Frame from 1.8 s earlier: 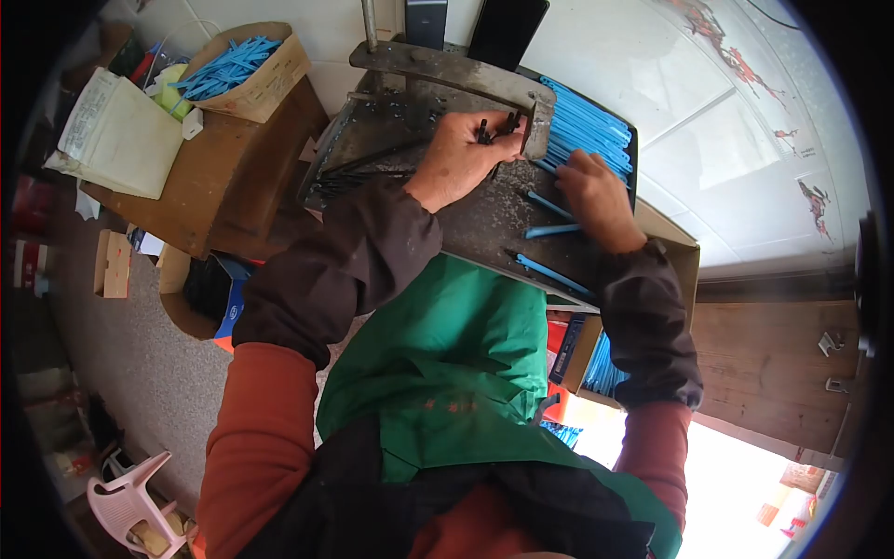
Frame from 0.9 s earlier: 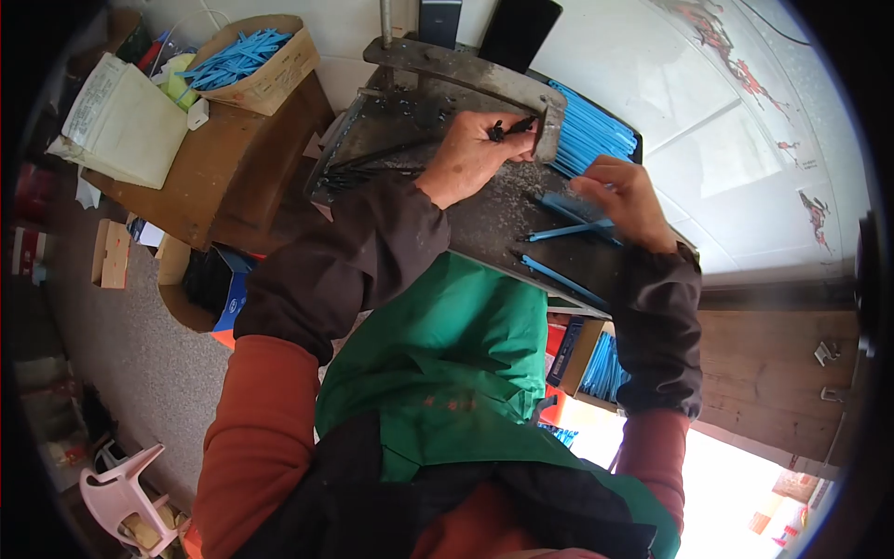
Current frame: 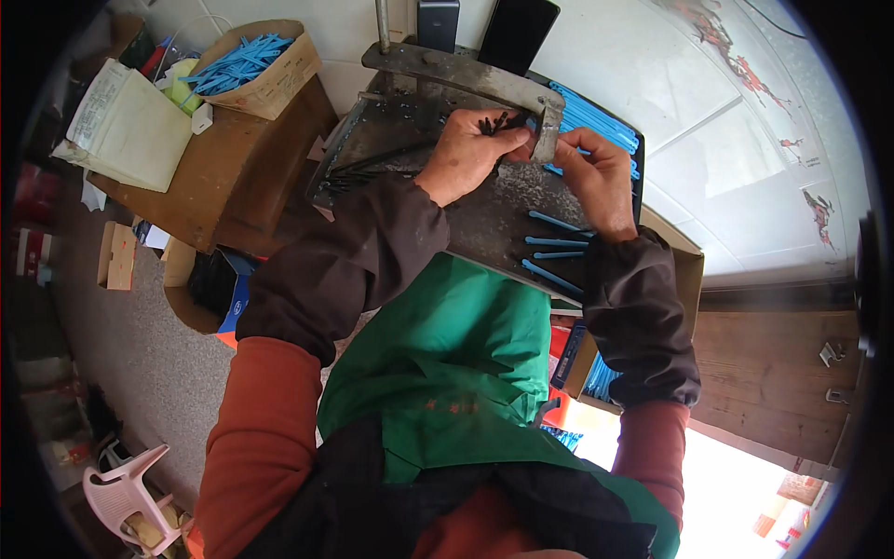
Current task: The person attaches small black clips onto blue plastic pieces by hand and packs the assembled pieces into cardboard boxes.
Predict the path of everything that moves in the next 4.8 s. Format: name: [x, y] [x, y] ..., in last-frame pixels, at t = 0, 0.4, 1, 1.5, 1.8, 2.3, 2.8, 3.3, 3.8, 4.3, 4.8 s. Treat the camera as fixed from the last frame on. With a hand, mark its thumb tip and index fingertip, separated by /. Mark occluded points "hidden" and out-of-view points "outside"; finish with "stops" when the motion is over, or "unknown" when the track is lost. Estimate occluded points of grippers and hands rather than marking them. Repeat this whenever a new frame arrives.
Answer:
bunch of black clips: [496, 126] [505, 131] [498, 125] [503, 132] [499, 132] [496, 120] [497, 128] [501, 125] [497, 127] [520, 125] [533, 135]
blue plastic stick: [559, 140] [561, 218] [561, 218] hidden hidden hidden hidden hidden hidden hidden hidden
blue plastic stick: hidden hidden [557, 137] [562, 241] [568, 238] [568, 238] [568, 238] [568, 238] [568, 238] hidden hidden
blue plastic stick: hidden hidden hidden hidden hidden [555, 153] [570, 175] [568, 227] stops
blue plastic stick: hidden hidden hidden hidden hidden hidden hidden [594, 178] [567, 168] [572, 213] [572, 213]
right hand: [551, 147]/[549, 151] [574, 188]/[575, 185] [551, 150]/[550, 153] [568, 224]/[571, 220] [575, 186]/[577, 177] [555, 150]/[551, 158] [573, 168]/[572, 166] [573, 175]/[577, 173] [567, 157]/[566, 160] [575, 174]/[577, 165] [559, 157]/[555, 157]

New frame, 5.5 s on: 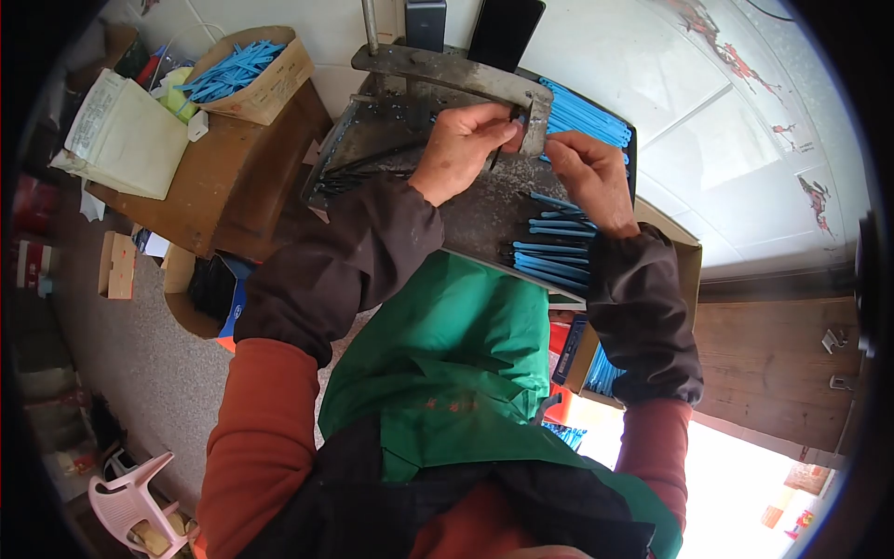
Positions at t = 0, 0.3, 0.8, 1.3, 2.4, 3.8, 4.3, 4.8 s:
bunch of black clips: [363, 170] [363, 170] [386, 188] [417, 120] [478, 115] [487, 125] [438, 153] [241, 115]
blue plastic stick: [548, 158] [529, 126] [537, 218] [544, 212] [544, 212] [544, 212] hidden hidden
blue plastic stick: hidden hidden hidden hidden hidden hidden [522, 176] [291, 55]
left hand: [515, 123]/[524, 121] [514, 136]/[522, 125] [371, 199]/[388, 154] [415, 141]/[416, 118] [509, 121]/[507, 116] [519, 131]/[522, 132] [481, 151]/[503, 152] [209, 80]/[221, 70]
right hand: [551, 148]/[546, 152] [543, 143]/[542, 140] [566, 232]/[566, 215] [581, 223]/[581, 219] [543, 147]/[535, 151] [576, 169]/[574, 164] [538, 192]/[542, 178] [559, 190]/[558, 177]

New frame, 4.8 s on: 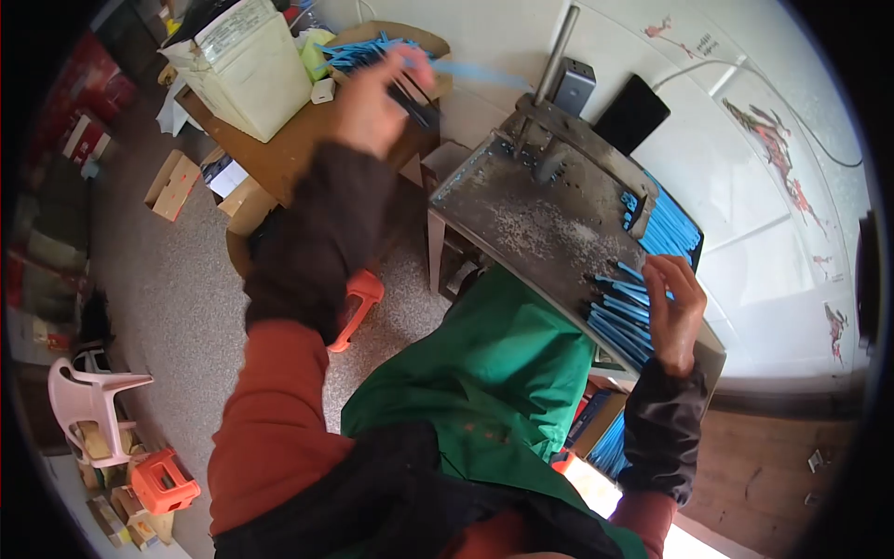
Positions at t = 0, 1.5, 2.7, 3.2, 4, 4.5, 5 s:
bunch of black clips: [411, 102] [608, 195] [603, 193] stops
left hand: [392, 55]/[409, 53] [630, 208]/[632, 211] [626, 207]/[624, 202] [629, 206]/[628, 207] [625, 206]/[631, 202] [621, 211]/[626, 202] [619, 210]/[625, 199]
right hand: [649, 269]/[652, 259] [643, 227]/[639, 231] [639, 228]/[638, 229] [639, 278]/[642, 276] [646, 225]/[638, 229] stops

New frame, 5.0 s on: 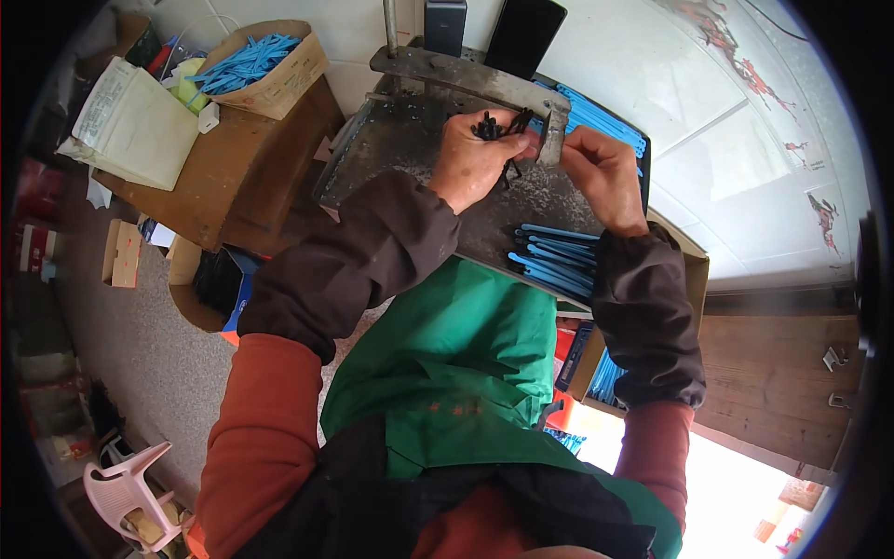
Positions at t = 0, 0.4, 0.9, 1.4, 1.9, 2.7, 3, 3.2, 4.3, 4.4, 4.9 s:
blue plastic stick: hidden hidden hidden [578, 158] [583, 205] [581, 218] [581, 218] [581, 218] hidden hidden hidden
blue plastic stick: hidden hidden hidden hidden hidden hidden hidden hidden [578, 169] [570, 200] [571, 213]
left hand: [526, 138]/[531, 123] [532, 137]/[534, 137] [541, 136]/[543, 135] [536, 133]/[538, 130] [536, 136]/[532, 146] [526, 129]/[532, 130] [526, 120]/[530, 119] [539, 136]/[541, 142] [532, 121]/[532, 129] [537, 128]/[534, 135] [530, 132]/[536, 127]
right hand: [557, 149]/[556, 154] [568, 153]/[566, 150] [583, 186]/[581, 181] [564, 156]/[559, 161] [584, 183]/[584, 172] [560, 158]/[559, 154] [582, 167]/[582, 165] [584, 177]/[586, 171] [589, 165]/[589, 165] [580, 198]/[581, 196] [573, 165]/[570, 158]

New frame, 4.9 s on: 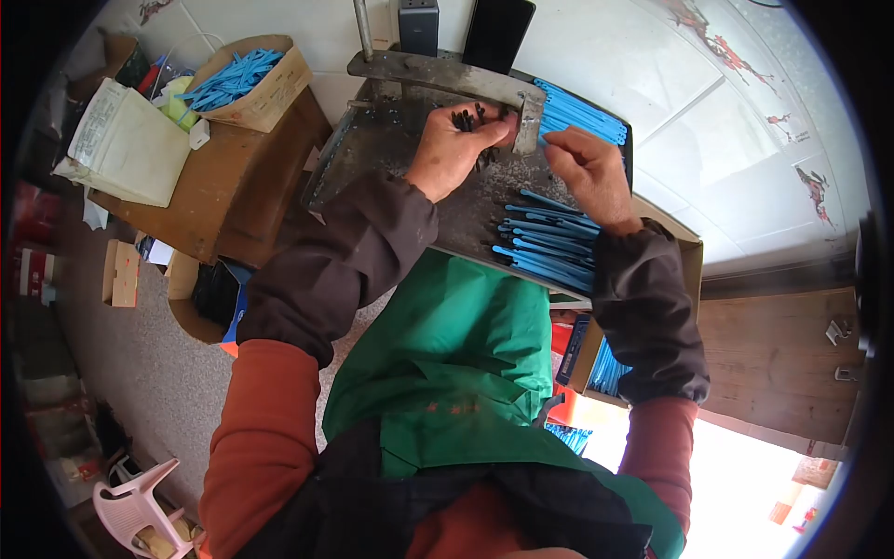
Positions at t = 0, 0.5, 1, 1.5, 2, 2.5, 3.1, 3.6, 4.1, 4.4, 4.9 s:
bunch of black clips: [471, 120] [468, 119] [471, 124] [474, 132] [480, 125] [474, 125] [471, 123] [478, 125] [497, 120] stops
blue plastic stick: [545, 141] [551, 158] [550, 182] [550, 182] hidden hidden hidden hidden hidden hidden hidden
right hand: [550, 155]/[547, 149] [561, 158]/[560, 156] [557, 151]/[560, 151] [537, 144]/[536, 149] [571, 155]/[571, 152] [535, 143]/[539, 147] [568, 152]/[570, 146] [538, 149]/[538, 148] [568, 151]/[569, 146] [557, 151]/[561, 146] [537, 137]/[534, 141]

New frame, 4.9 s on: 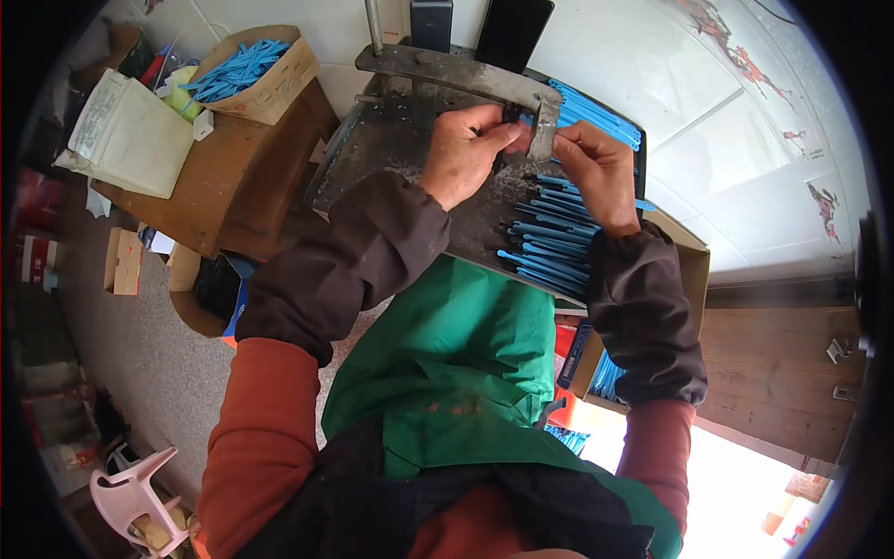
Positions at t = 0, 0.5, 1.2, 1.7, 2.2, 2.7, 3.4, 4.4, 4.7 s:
bunch of black clips: [508, 117] [519, 122] [491, 138] [516, 135] [507, 121] [509, 120] [512, 122] [494, 129] [506, 118]
blue plastic stick: hidden hidden hidden hidden hidden [565, 172] [570, 160] [588, 187] [588, 187]
right hand: [552, 142]/[549, 145] [586, 168]/[583, 163] [552, 148]/[556, 148] [575, 172]/[576, 165] [574, 147]/[576, 138] [589, 209]/[595, 183] [590, 171]/[590, 165] [603, 154]/[602, 149] [608, 157]/[607, 155]

